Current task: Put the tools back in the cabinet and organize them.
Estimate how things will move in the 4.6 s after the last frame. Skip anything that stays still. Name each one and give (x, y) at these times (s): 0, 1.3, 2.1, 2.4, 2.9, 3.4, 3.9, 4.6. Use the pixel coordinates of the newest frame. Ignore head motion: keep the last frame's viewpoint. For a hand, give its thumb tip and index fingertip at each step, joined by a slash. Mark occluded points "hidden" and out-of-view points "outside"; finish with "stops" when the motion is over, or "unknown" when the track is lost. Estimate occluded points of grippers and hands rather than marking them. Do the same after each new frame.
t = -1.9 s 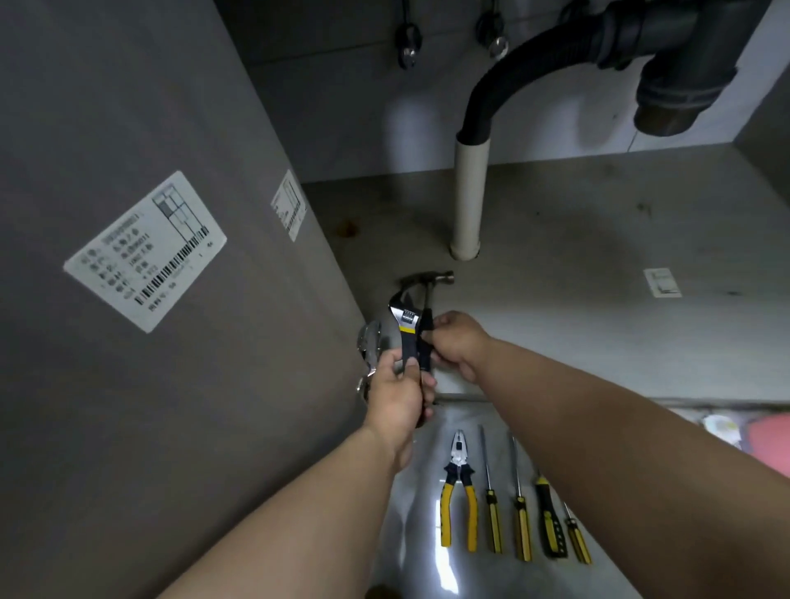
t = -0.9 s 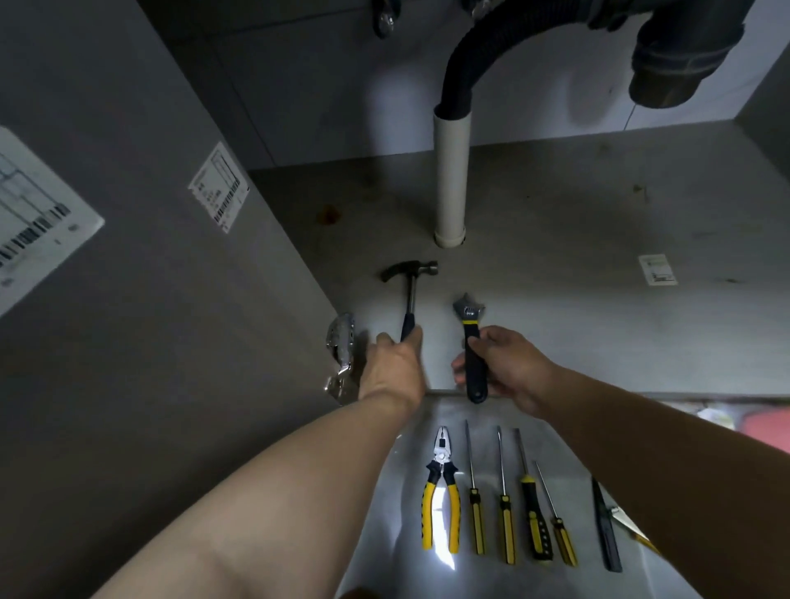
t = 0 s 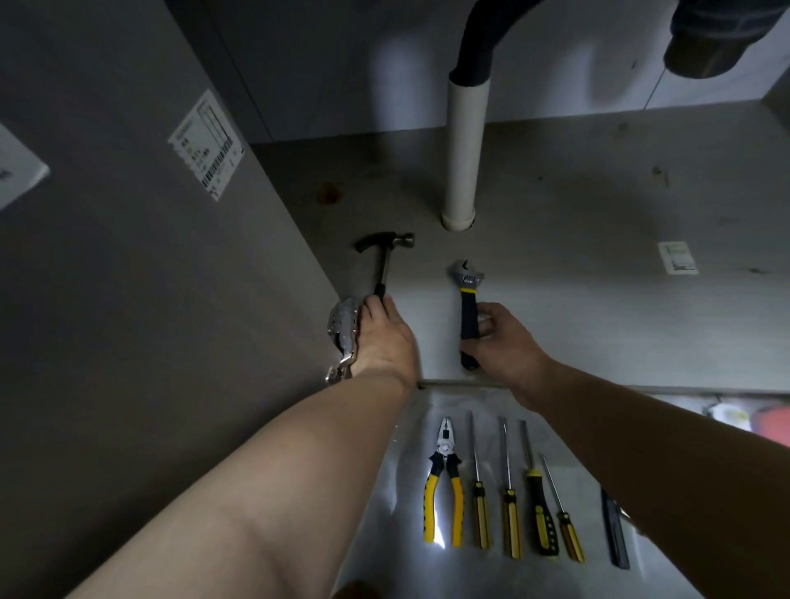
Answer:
adjustable wrench: (469, 314) (416, 302) (417, 306) (417, 306) (417, 306) (417, 306) (417, 306) (404, 296)
yellow-handled pliers: (444, 474) (444, 474) (446, 469) (444, 470) (471, 427) (454, 317) (454, 305) (450, 305)
yellow striped Phillips screwdriver: (478, 484) (478, 484) (478, 484) (473, 478) (559, 470) (533, 319) (498, 302) (500, 303)
left hand: (382, 335)/(378, 291) (401, 353)/(407, 304) (447, 505)/(463, 464) (455, 530)/(461, 474) (462, 483)/(479, 446) (476, 350)/(471, 322) (459, 325)/(451, 298) (397, 334)/(413, 313)
right hand: (466, 343)/(470, 312) (466, 347)/(464, 318) (498, 530)/(461, 496) (482, 521)/(478, 515) (584, 488)/(553, 500) (522, 352)/(508, 352) (495, 337)/(490, 312) (457, 353)/(458, 324)

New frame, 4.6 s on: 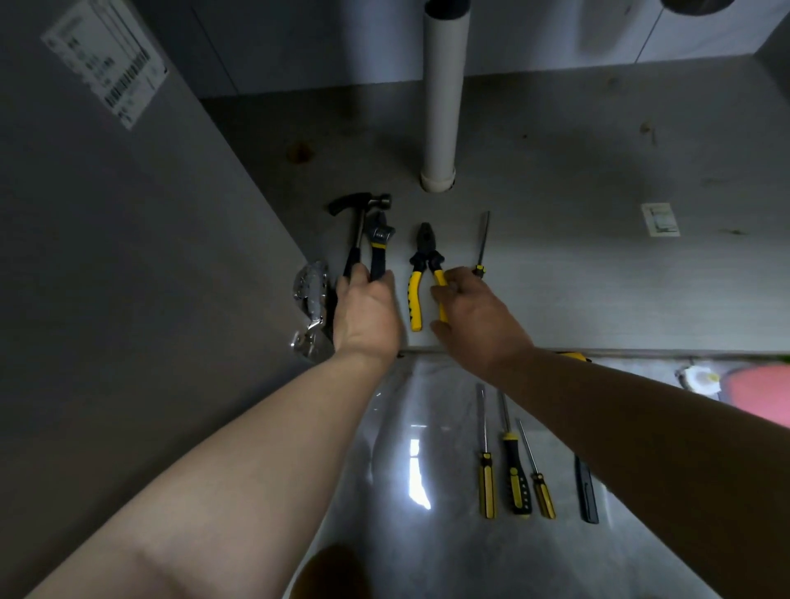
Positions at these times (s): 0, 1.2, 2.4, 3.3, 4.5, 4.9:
yellow striped Phillips screwdriver: (479, 267) (455, 270) (453, 268) (453, 268) (449, 271) (447, 272)
yellow striped flathead screwdriver: (485, 453) (485, 453) (471, 449) (455, 273) (478, 276) (471, 271)
screwdriver with thick black and yellow grip: (512, 452) (512, 452) (514, 453) (508, 260) (517, 260) (517, 260)
left hand: (371, 301)/(389, 279) (437, 315)/(438, 278) (458, 487)/(465, 477) (478, 323)/(482, 305) (455, 315)/(459, 279) (444, 317)/(449, 277)
right hand: (435, 319)/(436, 290) (455, 314)/(446, 286) (506, 496)/(521, 503) (494, 291)/(518, 297) (476, 303)/(494, 297) (468, 295)/(488, 282)

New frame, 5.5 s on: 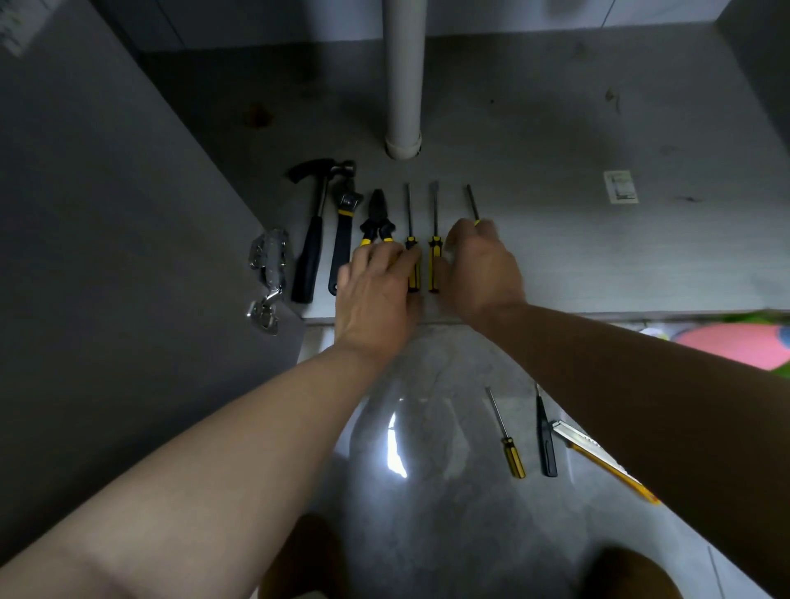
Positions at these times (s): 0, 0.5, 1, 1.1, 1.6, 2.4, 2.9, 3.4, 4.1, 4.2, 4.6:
screwdriver with thick black and yellow grip: (476, 220) (473, 234) (465, 236) stops
small yellow screwdriver: (506, 436) (506, 436) (506, 436) (506, 436) (506, 436) (484, 418) (477, 296) (432, 253) (466, 244) (463, 241) (502, 236)
black pen-shaped voltage tester: (544, 433) (544, 433) (544, 433) (544, 433) (544, 433) (532, 431) (560, 261) (512, 245) (556, 235) stops
left hand: (411, 296)/(412, 245) (390, 292)/(396, 244) (389, 290)/(395, 242) (394, 293)/(396, 244) (472, 433)/(506, 409) (470, 459)/(486, 441) (468, 343)/(492, 313) (448, 296)/(449, 268) (478, 286)/(482, 257) (474, 282)/(475, 254) (449, 283)/(454, 237)
right hand: (439, 257)/(454, 243) (463, 273)/(467, 246) (452, 271)/(458, 241) (451, 276)/(457, 238) (550, 409)/(555, 414) (524, 453)/(537, 468) (538, 288)/(558, 301) (504, 267)/(515, 269) (499, 245)/(508, 258) (476, 250)/(475, 264) (506, 251)/(510, 259)

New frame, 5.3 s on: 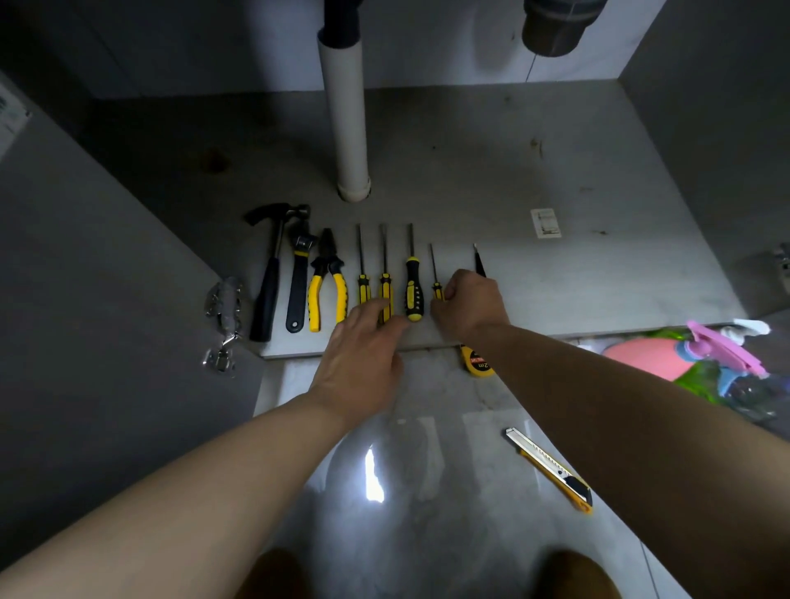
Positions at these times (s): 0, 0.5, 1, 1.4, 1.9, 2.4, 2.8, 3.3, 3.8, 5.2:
black pen-shaped voltage tester: (479, 263) (479, 263) (479, 263) (479, 263) (479, 263) (479, 263) (479, 263) (479, 263) (479, 263) (455, 274)
yellow tape measure: (478, 362) (478, 362) (493, 359) (467, 383) (481, 371) (363, 248) (390, 236) (463, 218) (487, 224) (488, 225)
hex key set in orange holder: (524, 371) (524, 371) (523, 371) (514, 397) (500, 255) (452, 228) (447, 220) stops
left hand: (387, 356)/(410, 315) (425, 367)/(440, 356) (477, 397)/(514, 358) (466, 406)/(484, 392) (478, 398)/(503, 377) (388, 252)/(366, 222) (387, 235)/(376, 212) (403, 243)/(403, 221) (406, 273)/(423, 259) (431, 316)/(443, 274)
right hand: (439, 298)/(450, 298) (460, 309)/(470, 324) (541, 389)/(527, 355) (524, 402)/(520, 378) (514, 266)/(512, 267) (461, 224)/(463, 222) (460, 229)/(455, 207) (453, 234)/(471, 195) (503, 223)/(516, 213) (451, 286)/(467, 286)

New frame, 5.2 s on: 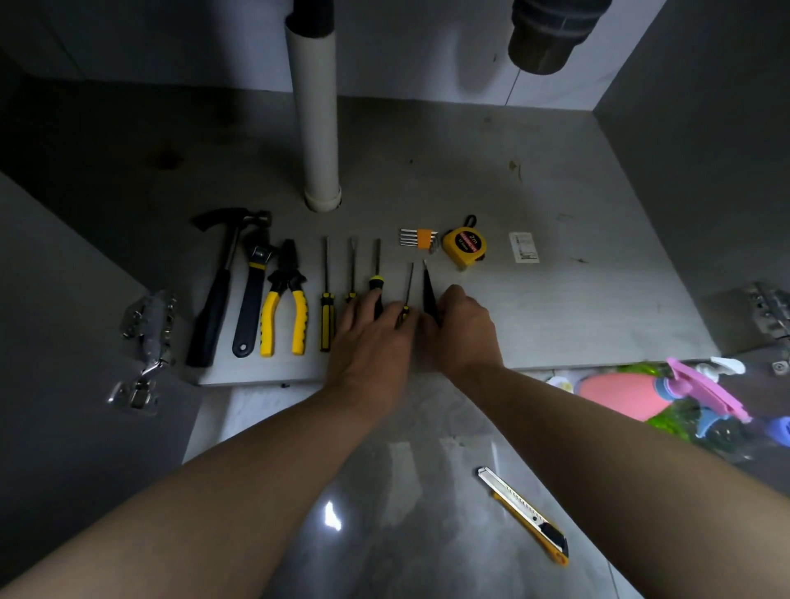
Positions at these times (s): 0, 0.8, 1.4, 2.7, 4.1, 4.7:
yellow utility knife: (525, 515) (525, 515) (515, 504) (461, 296) (457, 304) (457, 304)
blue faucet cartridge: (556, 444) (556, 444) (556, 444) hidden (465, 441) (460, 385)
white faucet cartridge: (560, 384) (560, 384) (560, 384) (560, 384) (559, 391) (521, 452)
left hand: (401, 343)/(416, 296) (400, 337)/(416, 296) (481, 500)/(496, 489) (430, 391)/(451, 345) (493, 466)/(486, 443) (489, 399)/(488, 389)
right hand: (424, 310)/(442, 310) (428, 309)/(443, 314) (534, 524)/(539, 500) (459, 323)/(484, 317) (567, 409)/(565, 383) (544, 453)/(534, 448)

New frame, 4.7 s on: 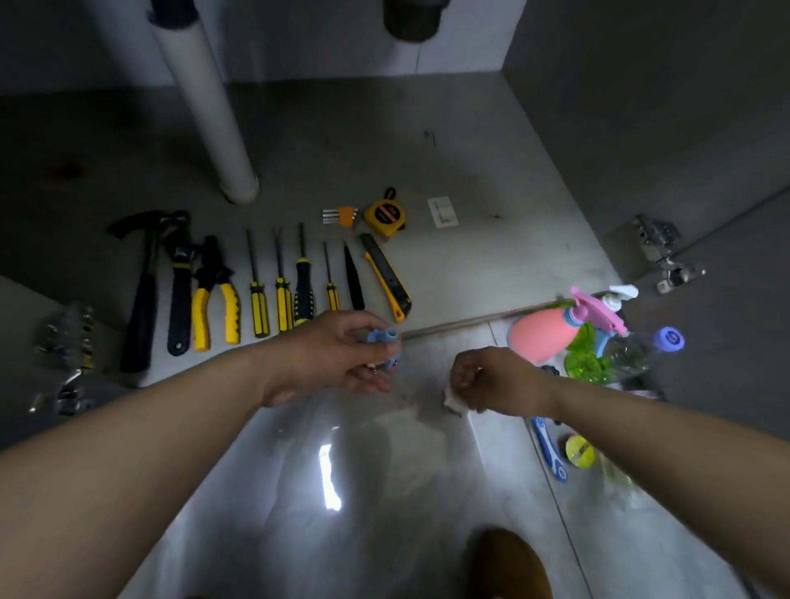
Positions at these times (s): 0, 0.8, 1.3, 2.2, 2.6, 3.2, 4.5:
blue faucet cartridge: (384, 346) (340, 299) (358, 301) (432, 282) stops
white faucet cartridge: (457, 398) (419, 232) stops
blue and white scrub brush: (544, 438) (544, 438) (544, 438) (544, 438) (541, 423) (496, 432) (476, 264)
left hand: (401, 352)/(404, 344) (335, 306)/(339, 287) (360, 309)/(363, 296) (382, 344)/(395, 339) (457, 426)/(467, 422) (507, 404)/(493, 402) (382, 319)/(407, 306)
right hand: (472, 394)/(462, 392) (423, 229)/(417, 229) (362, 298)/(360, 293) (459, 276)/(452, 270) (534, 427)/(537, 403) (483, 447)/(492, 431) (520, 389)/(522, 382)

